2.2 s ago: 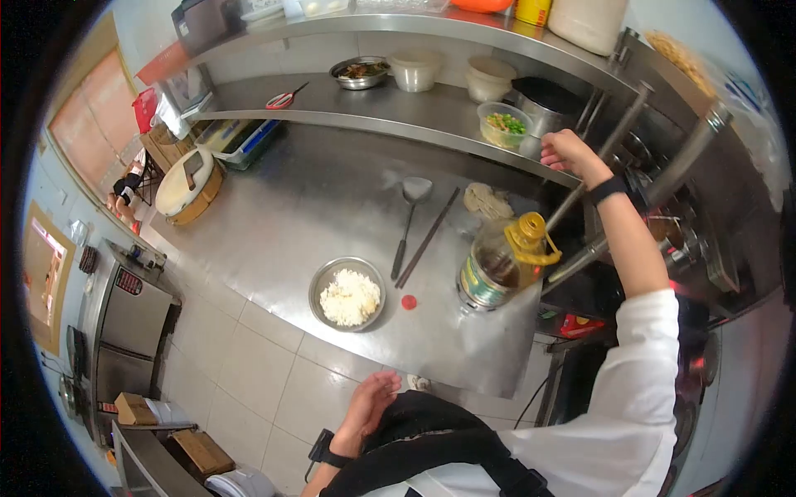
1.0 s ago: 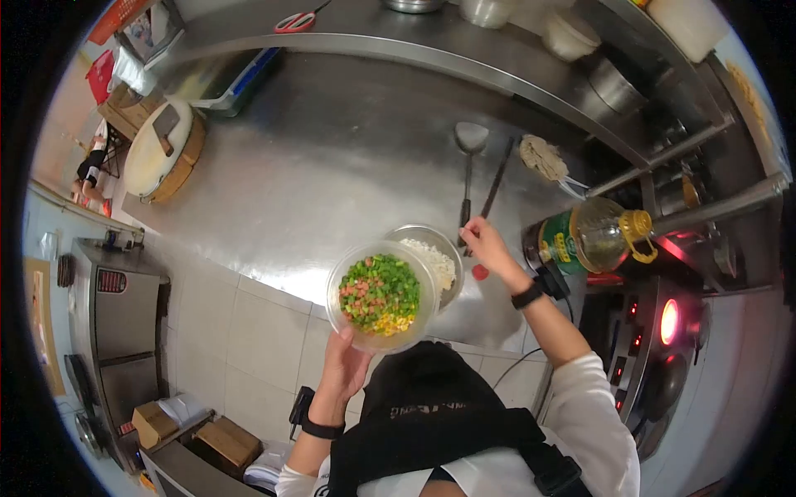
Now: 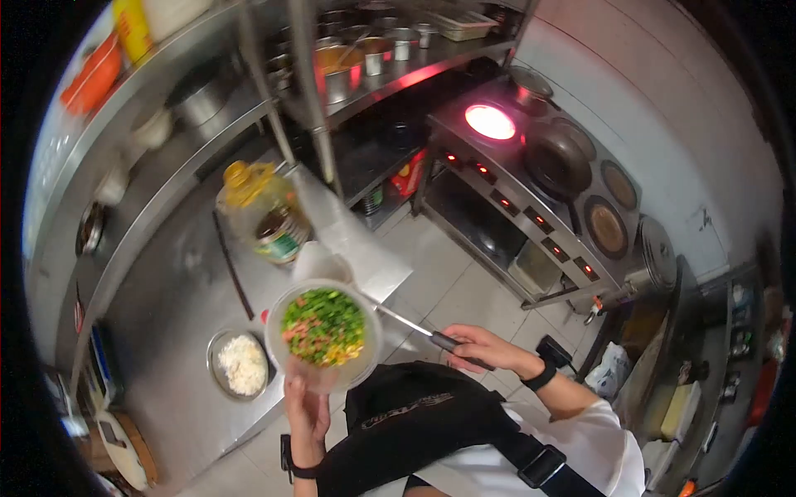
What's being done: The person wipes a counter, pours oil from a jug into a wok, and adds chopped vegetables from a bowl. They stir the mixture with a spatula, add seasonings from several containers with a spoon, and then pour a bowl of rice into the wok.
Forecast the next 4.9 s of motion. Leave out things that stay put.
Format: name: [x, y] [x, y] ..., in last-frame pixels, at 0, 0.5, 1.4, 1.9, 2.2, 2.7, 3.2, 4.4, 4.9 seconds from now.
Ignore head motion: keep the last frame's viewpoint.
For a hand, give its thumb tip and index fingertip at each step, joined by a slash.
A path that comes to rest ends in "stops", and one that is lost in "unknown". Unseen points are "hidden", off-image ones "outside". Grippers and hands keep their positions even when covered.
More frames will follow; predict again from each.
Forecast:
clear plastic bowl: [323, 334] [506, 194] [553, 151] [546, 143] [553, 144] [575, 148] [581, 136] stops
metal spatula with black handle: [398, 318] [584, 218] [597, 169] [596, 183] [600, 171] hidden hidden [606, 172] [606, 172]
left hand: [297, 380]/[298, 350] [519, 191]/[511, 186] [564, 155]/[561, 135] [561, 147]/[556, 130] [564, 141]/[556, 136] [583, 147]/[572, 131] [592, 144]/[584, 124] [577, 143]/[568, 126] [578, 142]/[572, 124]
right hand: [453, 360]/[439, 351] [615, 270]/[611, 253] [619, 192]/[614, 183] [615, 206]/[613, 196] [615, 178]/[614, 168] [589, 152]/[582, 143] [592, 150]/[583, 139] [593, 135]/[586, 124] [588, 133]/[583, 127]

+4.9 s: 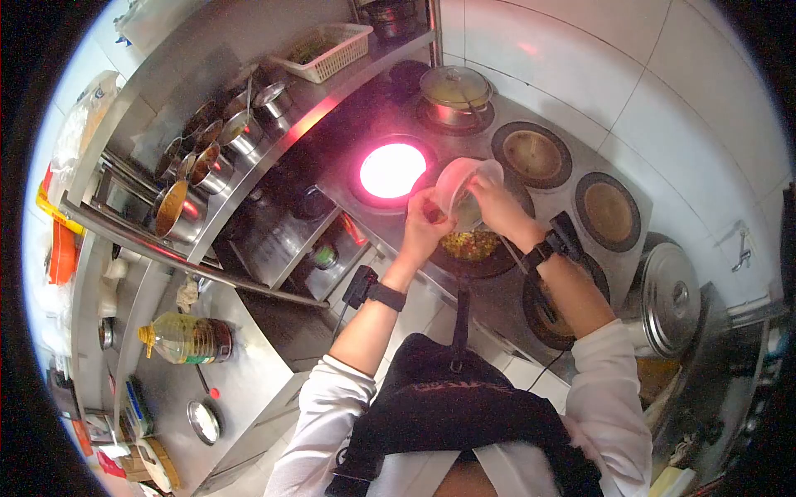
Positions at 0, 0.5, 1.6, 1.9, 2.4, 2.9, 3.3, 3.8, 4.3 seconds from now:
clear plastic bowl: [468, 191] [466, 189] [326, 250] [246, 363] stops
metal spatula with black handle: [516, 257] [516, 257] [505, 258] [491, 255] [479, 223] [485, 231] [490, 236] [438, 199] [388, 164]
black wok with long handle: [478, 224] [478, 224] [478, 224] [478, 224] [478, 224] [474, 217] [472, 216] [442, 205] [402, 175]
left hand: [454, 219]/[439, 191] [452, 216]/[435, 188] [314, 290]/[319, 273] [261, 370]/[261, 369] [274, 362]/[280, 360] [464, 324]/[466, 322] [461, 317]/[462, 312] [414, 306]/[414, 303] [372, 257]/[371, 260]
right hand: [481, 193]/[472, 183] [485, 200]/[470, 189] [531, 302]/[531, 277] [536, 297]/[529, 269] [510, 252]/[503, 229] [525, 259]/[513, 237] [543, 250]/[524, 231] [491, 215]/[473, 196] [415, 176]/[403, 161]

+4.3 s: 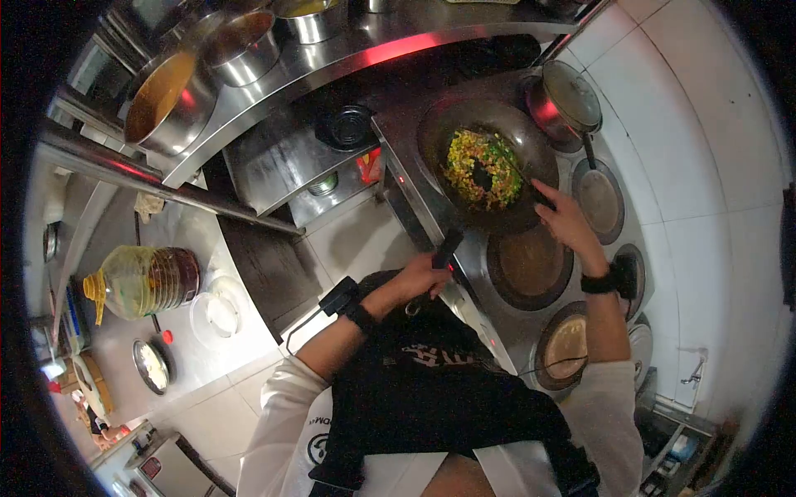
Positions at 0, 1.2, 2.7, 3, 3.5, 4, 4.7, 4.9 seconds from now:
metal spatula with black handle: [522, 178] [541, 146] [558, 153] [532, 171] [514, 162] [533, 163] [533, 106] [523, 136]
left hand: [451, 274]/[446, 276] [438, 264]/[432, 231] [424, 260]/[413, 242] [424, 259]/[413, 240] [425, 260]/[414, 239] [426, 262]/[414, 239] [422, 243]/[416, 217] [419, 243]/[413, 218]
right hand: [541, 208]/[534, 179] [561, 170]/[554, 145] [602, 167]/[590, 162] [577, 181]/[562, 175] [549, 175]/[531, 171] [570, 184]/[557, 177] [571, 133]/[558, 116] [566, 160]/[547, 146]

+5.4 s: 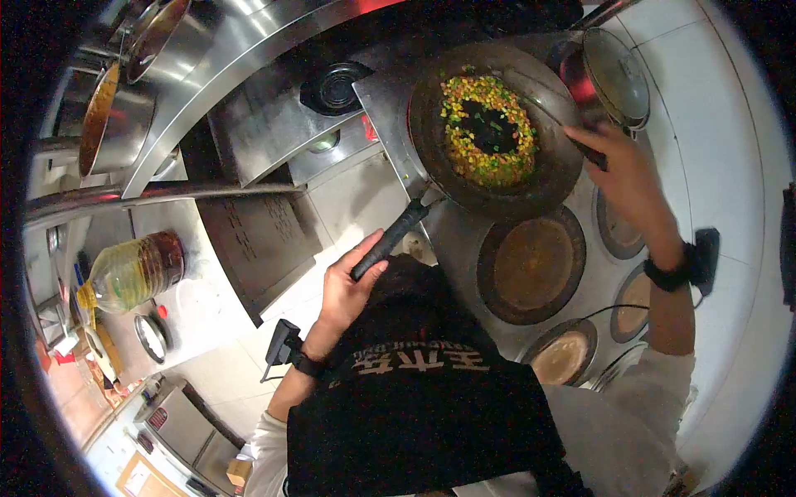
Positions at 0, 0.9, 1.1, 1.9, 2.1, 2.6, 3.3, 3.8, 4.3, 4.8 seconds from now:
clear plastic bowl: [199, 302] [199, 302] [199, 302] [170, 436] [187, 462] outside outside hidden hidden hidden
metal spatula with black handle: [550, 117] [534, 159] stops
left hand: [386, 265]/[379, 234] [338, 276]/[320, 248] [246, 305]/[245, 302] [184, 452]/[180, 439] [202, 477]/[197, 464] outside outside outside/[273, 493] [209, 387]/[203, 383] [169, 313]/[158, 312]
right hand: [595, 163]/[577, 127] [564, 212]/[561, 191] [514, 282]/[502, 274] [233, 413]/[226, 413] [230, 427]/[222, 429] [287, 491]/[286, 492] outside [314, 492]/[305, 490] [343, 428]/[334, 423] [276, 378]/[268, 372]

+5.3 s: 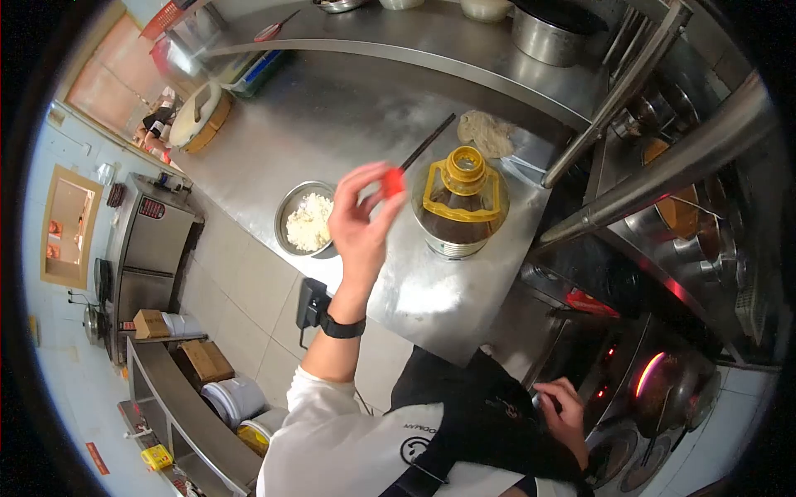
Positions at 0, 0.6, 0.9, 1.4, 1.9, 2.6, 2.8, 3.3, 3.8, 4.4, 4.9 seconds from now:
red bottle cap: [393, 183] [477, 155] [476, 170] [469, 157] [549, 246] [562, 334] hidden hidden hidden hidden hidden
large oil jug with yellow handle: [459, 205] [459, 205] [459, 205] [459, 205] [501, 250] [533, 354] [527, 315] hidden hidden hidden hidden
beige cleaning rag: [485, 132] [485, 132] [485, 132] [485, 132] [485, 132] [485, 132] [485, 132] [485, 132] [485, 132] [472, 137] [431, 192]
silver kitchen scissors: [524, 170] [524, 170] [524, 170] [524, 170] [524, 170] [524, 170] [524, 170] [524, 170] [524, 170] [524, 170] [465, 209]
left hand: [403, 194]/[387, 173] [482, 168]/[481, 141] [479, 196]/[499, 165] [475, 174]/[479, 138] [522, 201]/[531, 161] [471, 351]/[476, 350] [459, 361]/[463, 360] [429, 337]/[431, 333] [447, 279]/[447, 261] [477, 151]/[467, 137] [427, 206]/[417, 200]
right hand: [543, 396]/[539, 386] [532, 362]/[524, 352] [522, 335]/[513, 323] [479, 237]/[477, 204] [547, 280]/[556, 271] [556, 338]/[560, 337] [550, 303]/[550, 302] [539, 273]/[542, 268] [494, 359]/[499, 351] [532, 440]/[533, 436] [535, 396]/[534, 390]

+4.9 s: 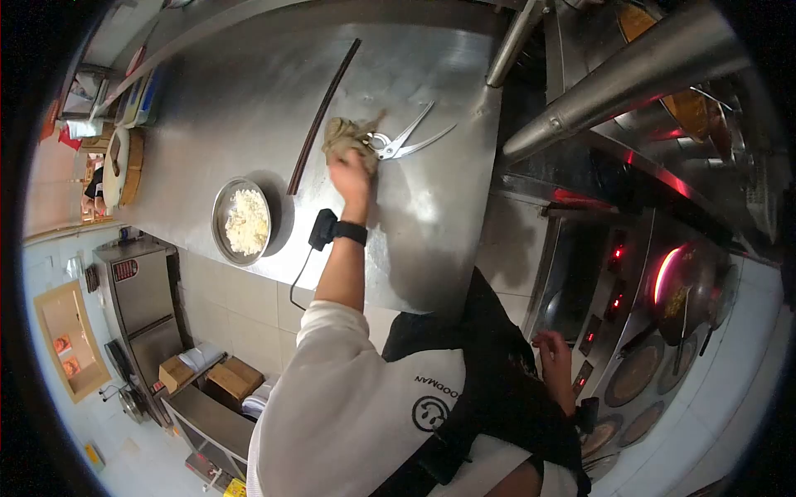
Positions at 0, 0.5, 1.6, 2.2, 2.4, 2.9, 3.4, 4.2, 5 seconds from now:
metal spatula with black handle: [684, 321] hidden [697, 350] [701, 361] [710, 336] [700, 355] [704, 355] [713, 345] [687, 323]
beige cleaning rag: [351, 140] [428, 224] [385, 187] stops
left hand: [354, 156]/[342, 153] [420, 264]/[424, 249] [644, 340]/[644, 328] [642, 342]/[654, 322] [643, 343]/[656, 323] [644, 344]/[657, 324] [644, 344]/[657, 324] [640, 344]/[653, 324] [640, 343]/[649, 321]
right hand: [543, 340]/[540, 333] [578, 349]/[577, 339] [698, 381]/[704, 364] [705, 386]/[708, 371] [711, 361]/[716, 346] [705, 380]/[709, 365] [707, 382]/[711, 367] [719, 372]/[716, 364] [699, 350]/[694, 343]

